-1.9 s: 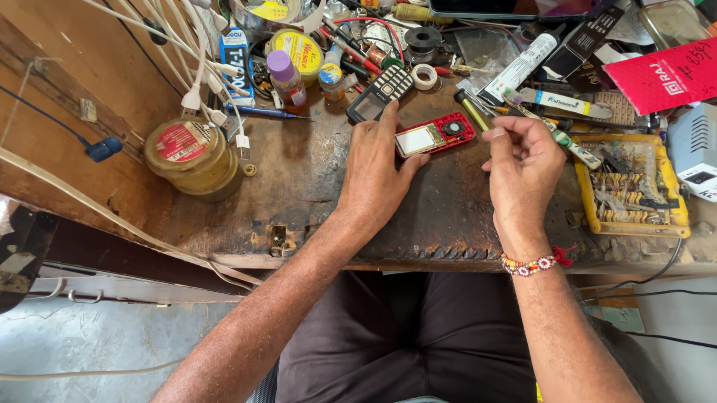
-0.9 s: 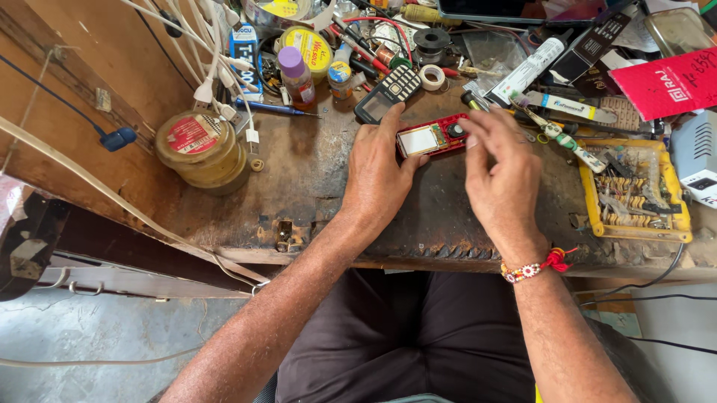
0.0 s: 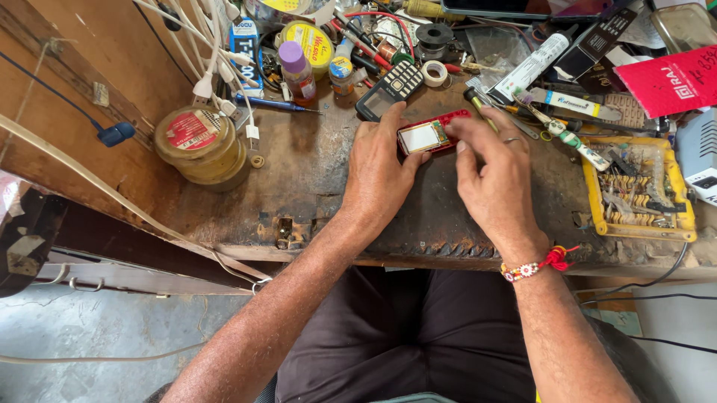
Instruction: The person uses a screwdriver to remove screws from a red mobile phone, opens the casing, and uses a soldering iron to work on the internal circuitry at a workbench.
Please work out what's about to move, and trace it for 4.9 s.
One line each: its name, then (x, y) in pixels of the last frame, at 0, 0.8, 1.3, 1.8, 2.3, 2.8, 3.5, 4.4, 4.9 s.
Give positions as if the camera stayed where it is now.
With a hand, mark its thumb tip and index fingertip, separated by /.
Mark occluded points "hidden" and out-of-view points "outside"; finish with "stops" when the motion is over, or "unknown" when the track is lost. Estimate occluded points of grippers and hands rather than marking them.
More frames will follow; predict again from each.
small flux jar: (342, 83) (342, 83) (342, 83) (342, 83) (332, 92) (420, 68) (433, 77) (434, 82) (440, 91)
blue and yellow jar lid: (341, 67) (341, 67) (341, 67) (341, 67) (378, 61) (431, 51) (546, 113) (537, 131) (532, 142)
black and orange screwdriver: (518, 111) (518, 111) (518, 111) (518, 111) (518, 111) hidden hidden (518, 102) outside
left hand: (424, 156)/(399, 103) (428, 153)/(399, 104) (421, 148)/(393, 96) (268, 65)/outside (332, 83)/(324, 42) (402, 51)/(427, 50) (408, 62)/(437, 73) (410, 66)/(435, 70) (422, 71)/(445, 63)
right hand: (465, 144)/(456, 129) (489, 137)/(491, 120) (473, 133)/(478, 115) (351, 78)/(350, 32) (330, 83)/(329, 61) (411, 56)/(424, 46) (522, 128)/(540, 105) (531, 115)/(529, 93) (611, 10)/(609, 5)

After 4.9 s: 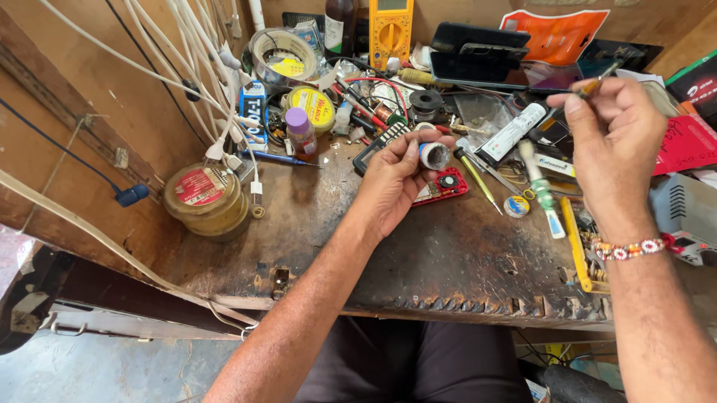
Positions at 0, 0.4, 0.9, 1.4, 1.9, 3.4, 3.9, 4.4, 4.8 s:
small flux jar: (432, 156) (430, 156) (428, 156) (429, 161) (429, 159) (339, 152) (337, 162) stops
black and orange screwdriver: (583, 92) (507, 173) (457, 164) (457, 173) (477, 175) (469, 206) (469, 207) (459, 209) (450, 209)
left hand: (416, 140)/(436, 134) (415, 138)/(432, 134) (410, 139)/(430, 135) (414, 141)/(437, 143) (412, 141)/(434, 139) (348, 160)/(328, 141) (401, 188)/(397, 142) (420, 211)/(411, 164) (422, 209)/(409, 166)
right hand: (574, 101)/(571, 97) (502, 186)/(489, 151) (454, 167)/(458, 160) (449, 173)/(451, 170) (487, 173)/(477, 178) (467, 204)/(464, 200) (466, 206)/(465, 199) (454, 208)/(458, 199) (449, 209)/(451, 198)

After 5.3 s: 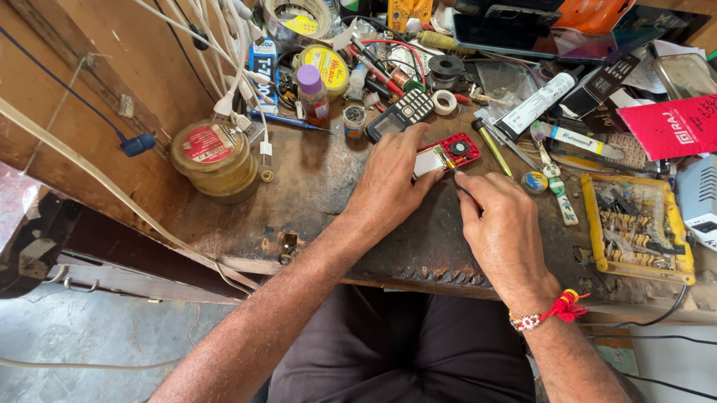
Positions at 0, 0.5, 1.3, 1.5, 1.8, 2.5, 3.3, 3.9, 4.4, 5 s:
black and orange screwdriver: (459, 175) (472, 194) (506, 192) (514, 187) (518, 174) (511, 148) hidden hidden hidden hidden
left hand: (439, 174)/(426, 124) (438, 181)/(445, 116) (434, 179)/(436, 115) (435, 181)/(439, 112) (437, 181)/(432, 110) (434, 178)/(416, 106) stops
right hand: (462, 194)/(459, 177) (464, 194)/(462, 181) (497, 187)/(500, 171) (502, 183)/(506, 169) (520, 181)/(526, 170) (519, 160)/(525, 167) (465, 174)/(460, 152) stops

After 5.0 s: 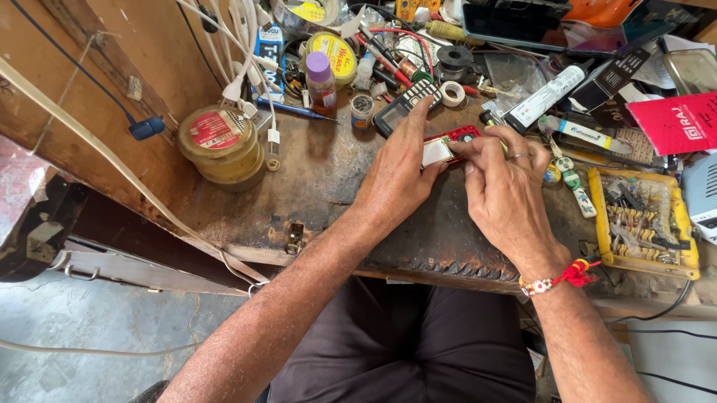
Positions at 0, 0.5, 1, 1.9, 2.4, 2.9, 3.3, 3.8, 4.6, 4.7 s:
red opened mobile phone: (445, 147) (450, 146) (466, 142) stops
left hand: (443, 165)/(427, 94) (443, 165)/(428, 96) (463, 126)/(450, 91) (476, 95)/(427, 38) (457, 163)/(447, 88) (552, 125)/(541, 106) outside/(708, 126) outside (667, 186)/(669, 165) (667, 185)/(670, 165)
right hand: (471, 165)/(468, 148) (478, 169)/(473, 158) (522, 162)/(517, 128) (491, 165)/(531, 131) (522, 143)/(550, 126) (614, 130)/(623, 148) outside outside outside outside

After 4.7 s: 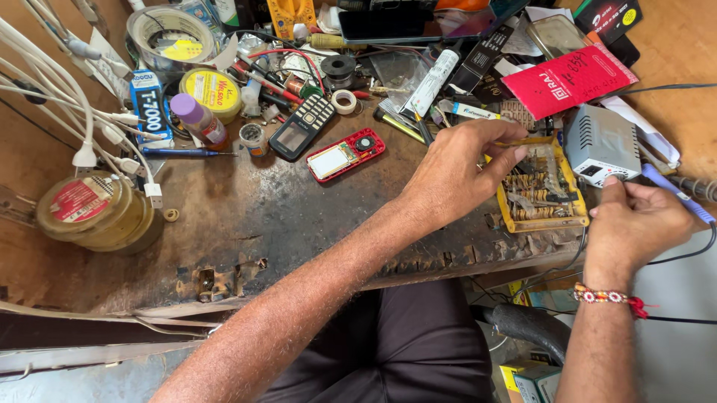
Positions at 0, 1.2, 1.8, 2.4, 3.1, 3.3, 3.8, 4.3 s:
blue-handled soldering iron: (674, 194) hidden (404, 180) (412, 181) (406, 182) (406, 183) (409, 187) (413, 189)
left hand: (520, 152)/(521, 133) (398, 104)/(399, 84) (330, 167)/(318, 135) (340, 167)/(323, 140) (334, 166)/(323, 149) stops
right hand: (610, 179)/(612, 184) (678, 195)/(677, 193) (387, 168)/(379, 156) (390, 170)/(385, 160) (383, 170)/(379, 157) (382, 172)/(378, 161) (383, 174)/(382, 166) (387, 176)/(385, 169)

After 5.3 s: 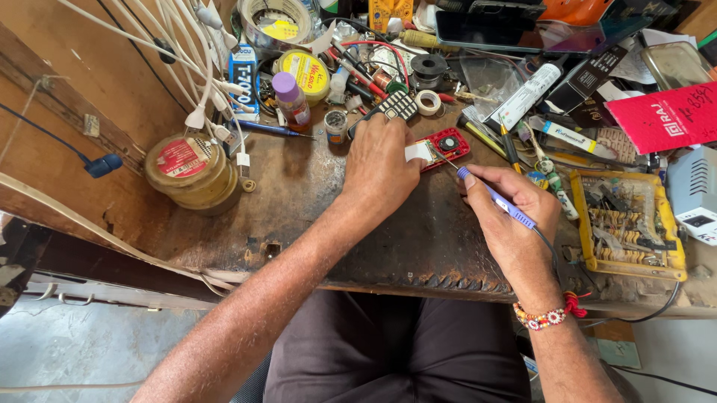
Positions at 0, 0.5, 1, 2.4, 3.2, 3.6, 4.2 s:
left hand: (417, 162)/(404, 142) (426, 147)/(412, 146) (421, 140)/(408, 126) (416, 135)/(410, 135) (421, 141)/(409, 135) (420, 140)/(410, 140) (417, 139)/(410, 142)

